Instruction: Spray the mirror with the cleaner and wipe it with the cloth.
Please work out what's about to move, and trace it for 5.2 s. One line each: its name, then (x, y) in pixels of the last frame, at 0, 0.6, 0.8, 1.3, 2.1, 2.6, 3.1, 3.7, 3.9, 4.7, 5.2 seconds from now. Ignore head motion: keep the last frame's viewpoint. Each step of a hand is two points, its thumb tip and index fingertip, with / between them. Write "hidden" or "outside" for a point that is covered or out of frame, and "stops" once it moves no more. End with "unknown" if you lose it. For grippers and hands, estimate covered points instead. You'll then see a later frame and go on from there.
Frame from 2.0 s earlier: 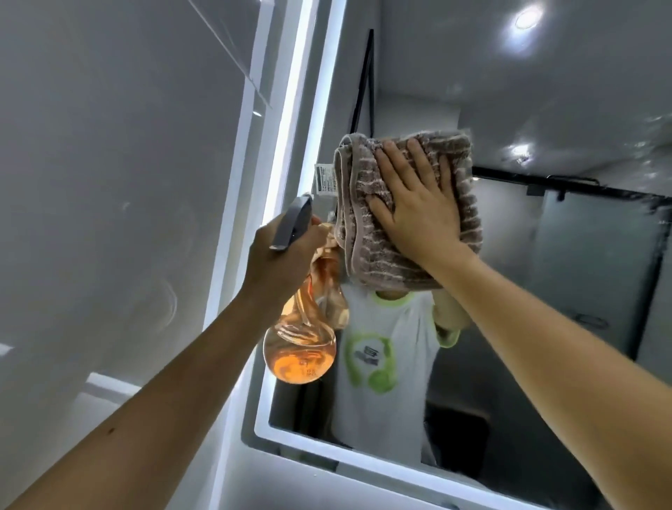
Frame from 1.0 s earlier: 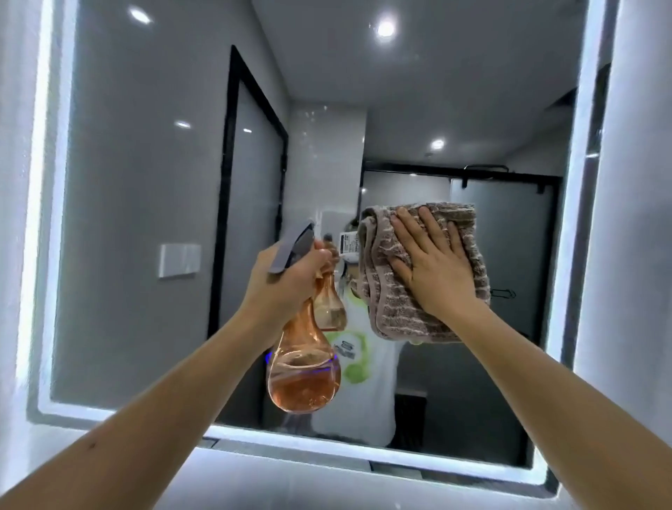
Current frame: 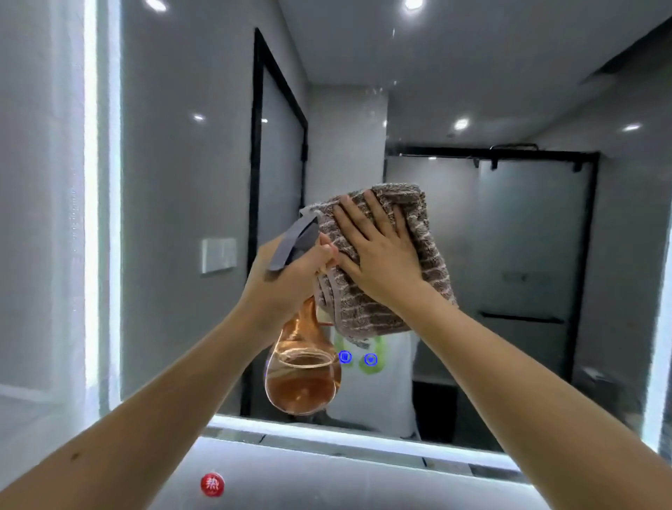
orange spray bottle with gray trigger head: (301, 321) (328, 328) (378, 337) (384, 335) (356, 310) (314, 318) (303, 253) (301, 205) (307, 246) (323, 214) (322, 179)
brown striped cloth: (382, 263) (442, 277) (469, 294) (473, 296) (457, 283) (401, 283) (394, 190) (397, 149) (399, 191) (415, 183) (429, 120)
left hand: (342, 248)/(345, 250) (357, 263)/(362, 266) (405, 267)/(411, 268) (405, 259)/(412, 276) (374, 238)/(391, 245) (335, 245)/(343, 252) (329, 179)/(342, 179) (327, 128)/(329, 134) (332, 174)/(337, 178) (349, 137)/(357, 142) (340, 104)/(345, 103)
right hand: (334, 247)/(338, 199) (406, 260)/(412, 215) (433, 275)/(445, 228) (437, 278)/(449, 232) (417, 261)/(435, 211) (363, 264)/(375, 220) (357, 159)/(378, 109) (362, 123)/(379, 73) (366, 170)/(382, 121) (381, 156)/(391, 108) (391, 93)/(411, 33)

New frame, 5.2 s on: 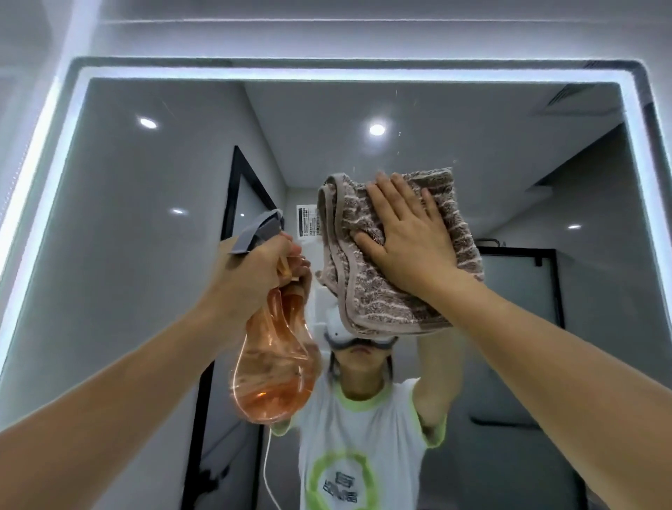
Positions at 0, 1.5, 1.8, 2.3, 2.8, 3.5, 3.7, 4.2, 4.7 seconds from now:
orange spray bottle with gray trigger head: (272, 328) (378, 300) (383, 295) (385, 298) (362, 291) (337, 238) (336, 236) (270, 268) (272, 266)
brown striped cloth: (397, 253) (495, 300) (495, 299) (499, 305) (502, 286) (476, 183) (465, 181) (395, 218) (382, 211)
left hand: (296, 241)/(301, 243) (398, 212)/(414, 228) (413, 195)/(417, 204) (411, 200)/(424, 209) (387, 192)/(398, 202) (362, 161)/(369, 169) (360, 160)/(368, 168) (295, 183)/(304, 188) (305, 186)/(314, 191)
right hand: (355, 226)/(372, 172) (456, 271)/(460, 218) (450, 269)/(458, 217) (463, 241)/(456, 249) (452, 228)/(513, 195) (429, 149)/(430, 104) (417, 150)/(411, 105) (336, 207)/(312, 163) (323, 195)/(330, 144)

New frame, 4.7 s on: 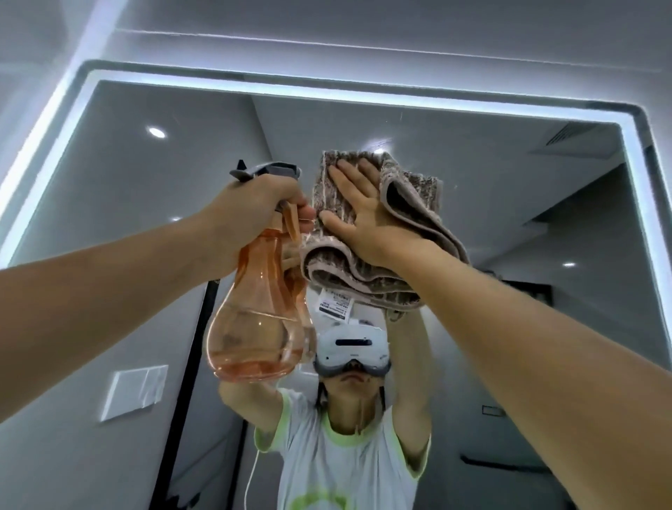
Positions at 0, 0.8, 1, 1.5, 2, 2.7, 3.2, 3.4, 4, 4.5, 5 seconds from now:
orange spray bottle with gray trigger head: (260, 280) (383, 298) (380, 338) outside outside outside outside outside outside outside (164, 395)
brown striped cloth: (380, 231) (507, 246) (504, 270) (421, 398) outside outside (495, 408) (588, 508) outside (449, 468) (345, 314)
left hand: (302, 200)/(312, 205) (419, 221)/(427, 227) (412, 250)/(426, 257) (278, 430)/(291, 458) outside outside (409, 430)/(431, 439) outside outside (268, 420)/(287, 424) (215, 294)/(224, 292)
right hand: (321, 211)/(332, 161) (442, 219)/(461, 172) (435, 246)/(458, 194) (324, 387)/(365, 311) outside outside/(340, 469) (418, 391)/(446, 309) (492, 483)/(530, 391) outside (371, 441)/(404, 358) (265, 305)/(302, 235)

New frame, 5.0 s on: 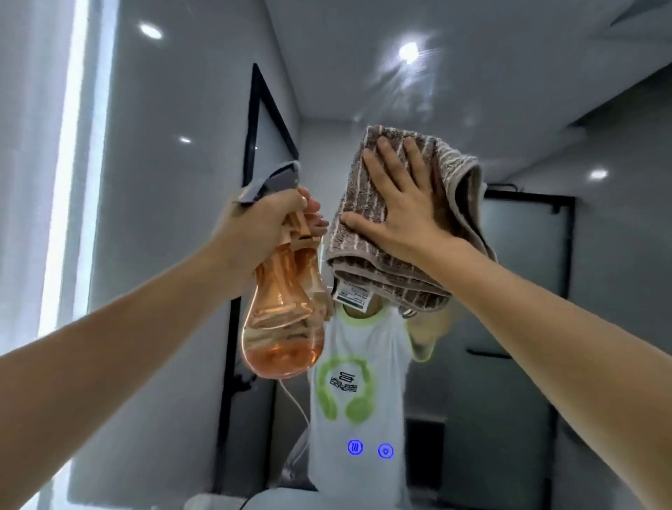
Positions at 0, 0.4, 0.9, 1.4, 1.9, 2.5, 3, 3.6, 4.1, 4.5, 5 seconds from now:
orange spray bottle with gray trigger head: (280, 282) (174, 366) outside (166, 471) (229, 309) (182, 366) (208, 348) (216, 343) (231, 364) (269, 329) (376, 390)
brown striped cloth: (410, 219) (345, 226) (300, 400) (318, 385) (353, 216) (334, 283) (338, 294) (351, 282) (362, 301) (387, 279) (505, 311)
left hand: (309, 200)/(317, 198) (217, 285)/(224, 283) (195, 402)/(203, 405) (218, 371)/(227, 371) (264, 223)/(277, 224) (223, 270)/(226, 271) (251, 254)/(258, 254) (254, 253)/(263, 254) (277, 272)/(285, 271) (311, 239)/(322, 239) (401, 297)/(420, 298)
right hand: (339, 213)/(366, 144) (287, 225)/(298, 164) (248, 417)/(244, 349) (260, 403)/(254, 329) (300, 201)/(319, 130) (278, 264)/(279, 202) (289, 276)/(299, 211) (286, 286)/(285, 219) (293, 295)/(299, 227) (320, 270)/(328, 201) (448, 294)/(467, 232)

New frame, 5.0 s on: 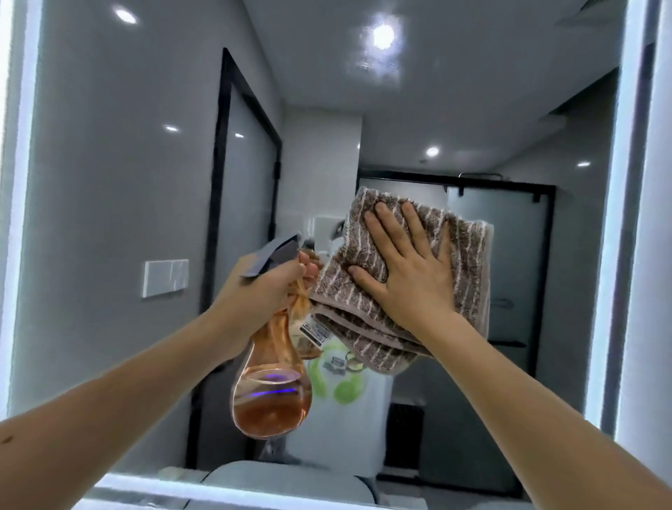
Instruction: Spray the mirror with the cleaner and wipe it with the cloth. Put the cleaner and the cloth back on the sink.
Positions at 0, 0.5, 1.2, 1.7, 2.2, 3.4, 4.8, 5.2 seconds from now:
orange spray bottle with gray trigger head: (271, 347) (245, 498) (239, 444) (145, 445) outside hidden hidden hidden
brown striped cloth: (404, 278) (389, 401) (383, 394) (276, 351) (182, 350) outside hidden hidden
left hand: (305, 264)/(317, 264) (279, 400)/(295, 406) (273, 361)/(285, 361) (176, 358)/(182, 358) (47, 377)/(50, 374) outside unknown
right hand: (353, 262)/(374, 204) (345, 376)/(367, 326) (338, 367)/(359, 314) (224, 338)/(233, 285) (133, 339)/(141, 289) outside unknown

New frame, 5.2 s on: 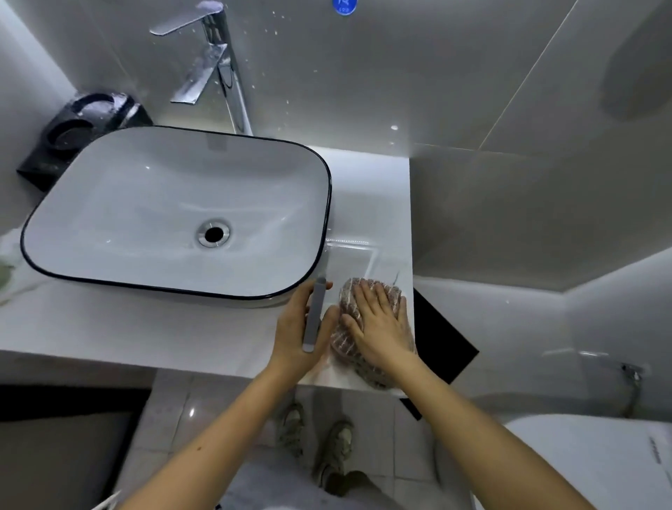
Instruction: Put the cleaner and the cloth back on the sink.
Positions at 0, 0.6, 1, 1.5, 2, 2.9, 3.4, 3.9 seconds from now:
brown striped cloth: (372, 331) (376, 332) (375, 334) (384, 335) (383, 345) (390, 315) (393, 335) (391, 348)
left hand: (338, 307)/(330, 286) (335, 320)/(311, 284) (322, 349)/(288, 325) (370, 317)/(362, 299) (374, 299)/(353, 302) (389, 269)/(385, 277) (375, 300)/(378, 311) (362, 305)/(364, 300)
right hand: (347, 311)/(358, 280) (354, 316)/(362, 287) (361, 322)/(366, 292) (379, 316)/(381, 286) (393, 308)/(401, 293) (400, 303)/(399, 302) (432, 334)/(418, 316) (425, 321)/(419, 295)

